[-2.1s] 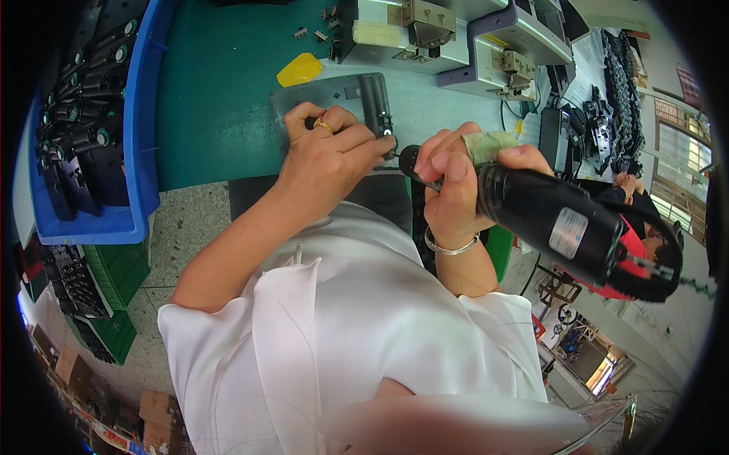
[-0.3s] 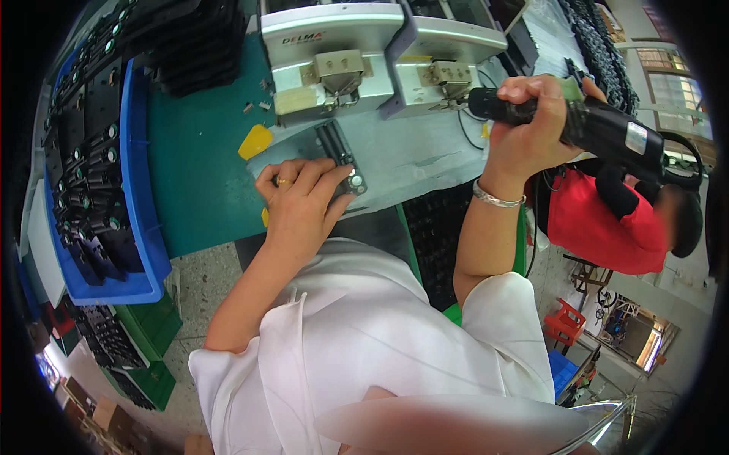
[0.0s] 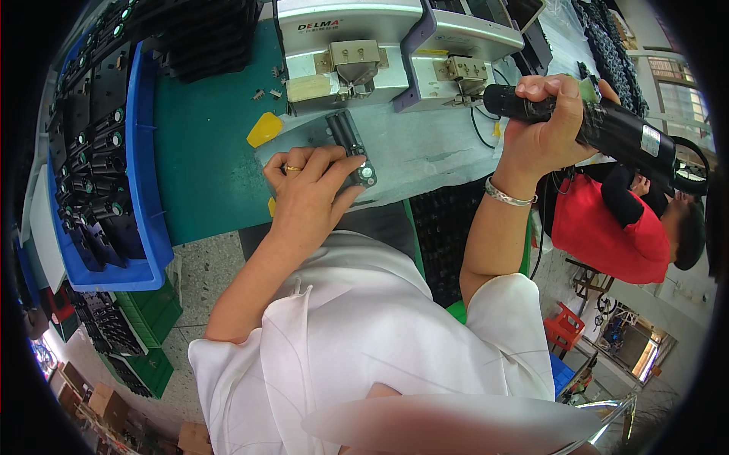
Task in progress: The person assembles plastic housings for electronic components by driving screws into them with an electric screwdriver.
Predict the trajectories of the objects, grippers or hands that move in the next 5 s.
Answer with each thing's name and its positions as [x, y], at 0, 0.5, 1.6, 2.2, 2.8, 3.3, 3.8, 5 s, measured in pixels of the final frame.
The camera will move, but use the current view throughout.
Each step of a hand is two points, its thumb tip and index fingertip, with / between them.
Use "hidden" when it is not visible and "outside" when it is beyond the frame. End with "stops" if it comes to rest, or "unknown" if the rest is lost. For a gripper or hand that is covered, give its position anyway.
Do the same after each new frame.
black electric screwdriver: [601, 125] [602, 116] [486, 159] [497, 163] [506, 169] [482, 168] [471, 172] [448, 193]
small metal clip: hidden hidden [315, 185] [321, 187] hidden hidden [328, 194] hidden
left hand: [356, 192]/[358, 164] [353, 196]/[352, 160] [312, 186]/[314, 179] [314, 189]/[316, 178] [330, 189]/[329, 182] [322, 199]/[325, 175] [325, 195]/[323, 167] [325, 203]/[329, 177]
right hand: [565, 81]/[603, 77] [562, 71]/[595, 67] [415, 144]/[460, 100] [436, 145]/[478, 102] [453, 149]/[489, 103] [407, 152]/[454, 112] [389, 159]/[437, 115] [362, 179]/[401, 151]

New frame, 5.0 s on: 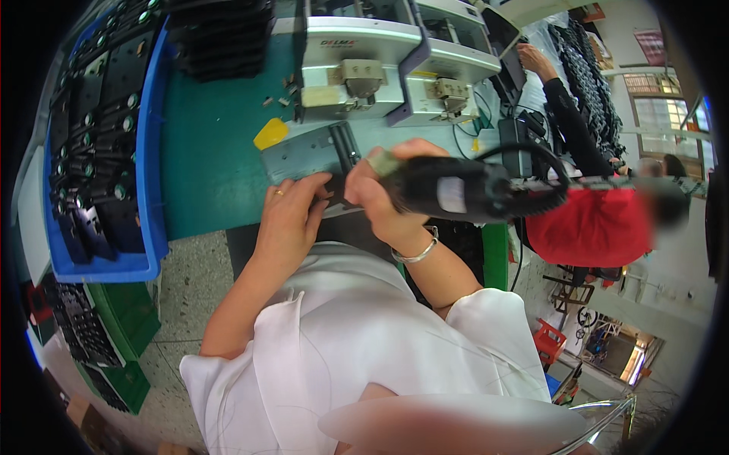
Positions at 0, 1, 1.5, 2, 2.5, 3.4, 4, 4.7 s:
black electric screwdriver: [439, 188] [564, 137] [544, 152] [505, 170] [494, 187] [431, 175] [423, 185] [494, 191]
black plastic housing plate: [310, 168] [323, 165] [324, 161] [321, 165] [321, 165] [320, 170] [307, 171] [307, 171]
small metal clip: hidden [337, 191] [338, 189] hidden hidden hidden [322, 195] [322, 195]
left hand: [322, 206]/[328, 181] [326, 203]/[332, 178] [354, 198]/[353, 165] [360, 204]/[359, 189] [353, 209]/[348, 198] [332, 216]/[326, 185] [436, 355]/[438, 359] [509, 388]/[502, 412]
right hand: [365, 177]/[401, 151] [530, 102]/[561, 97] [554, 139]/[563, 112] [498, 155]/[525, 110] [458, 180]/[497, 126] [358, 166]/[400, 128] [349, 175]/[394, 157] [460, 167]/[487, 144]

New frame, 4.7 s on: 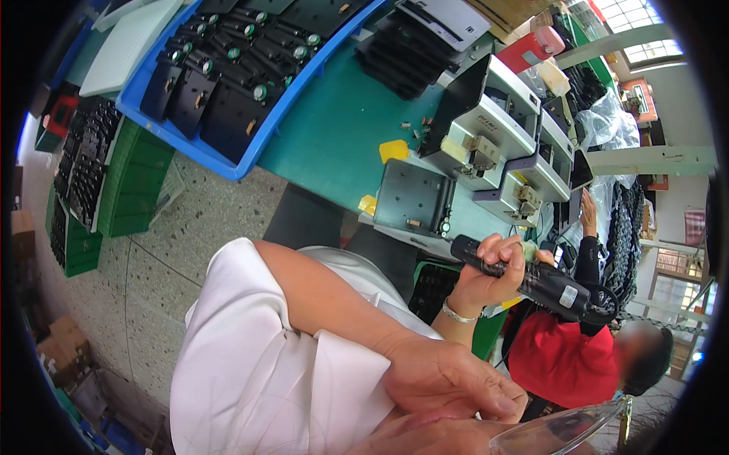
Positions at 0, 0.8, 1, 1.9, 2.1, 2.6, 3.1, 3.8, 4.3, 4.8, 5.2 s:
black electric screwdriver: [533, 280] [541, 283] [540, 280] [537, 267] [535, 265] [534, 264] [533, 262] [534, 263] [531, 261] [555, 253] [571, 219]
black plastic housing plate: [415, 199] [406, 215] [377, 184] [357, 138] stops
small metal clip: [412, 223] [400, 238] [378, 205] [380, 150] stops
left hand: [513, 403]/[498, 427] [372, 256]/[397, 196] [363, 235]/[358, 169] [247, 107]/[203, 60] [212, 111]/[177, 73] [181, 91]/[157, 63] [180, 91]/[163, 69] [180, 88]/[179, 53] [178, 94]/[164, 51] [161, 93]/[158, 57] [165, 91]/[165, 57]
right hand: [520, 254]/[543, 247] [527, 255]/[546, 256] [527, 253]/[547, 256] [522, 244]/[537, 241] [521, 243]/[536, 240] [519, 239]/[536, 237] [515, 239]/[533, 237] [516, 240]/[533, 236] [513, 237]/[532, 234] [541, 224]/[565, 225] [551, 183]/[578, 183]

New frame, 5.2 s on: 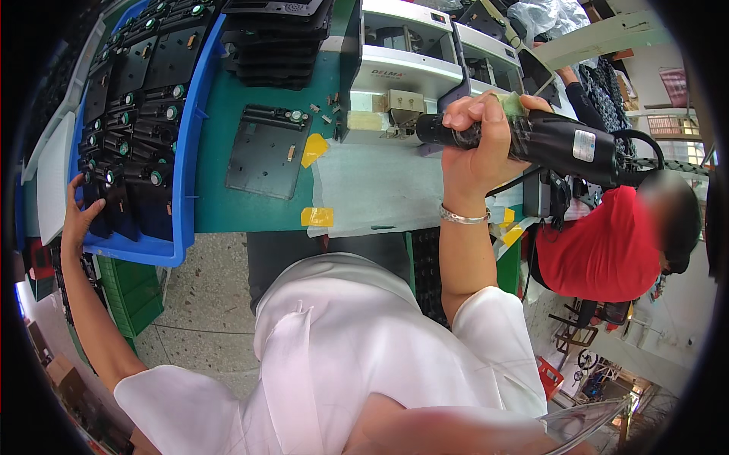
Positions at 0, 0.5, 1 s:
black electric screwdriver: [533, 138] [511, 92] [522, 102]
right hand: [489, 104]/[526, 89] [450, 82]/[484, 53] [466, 83]/[502, 57]

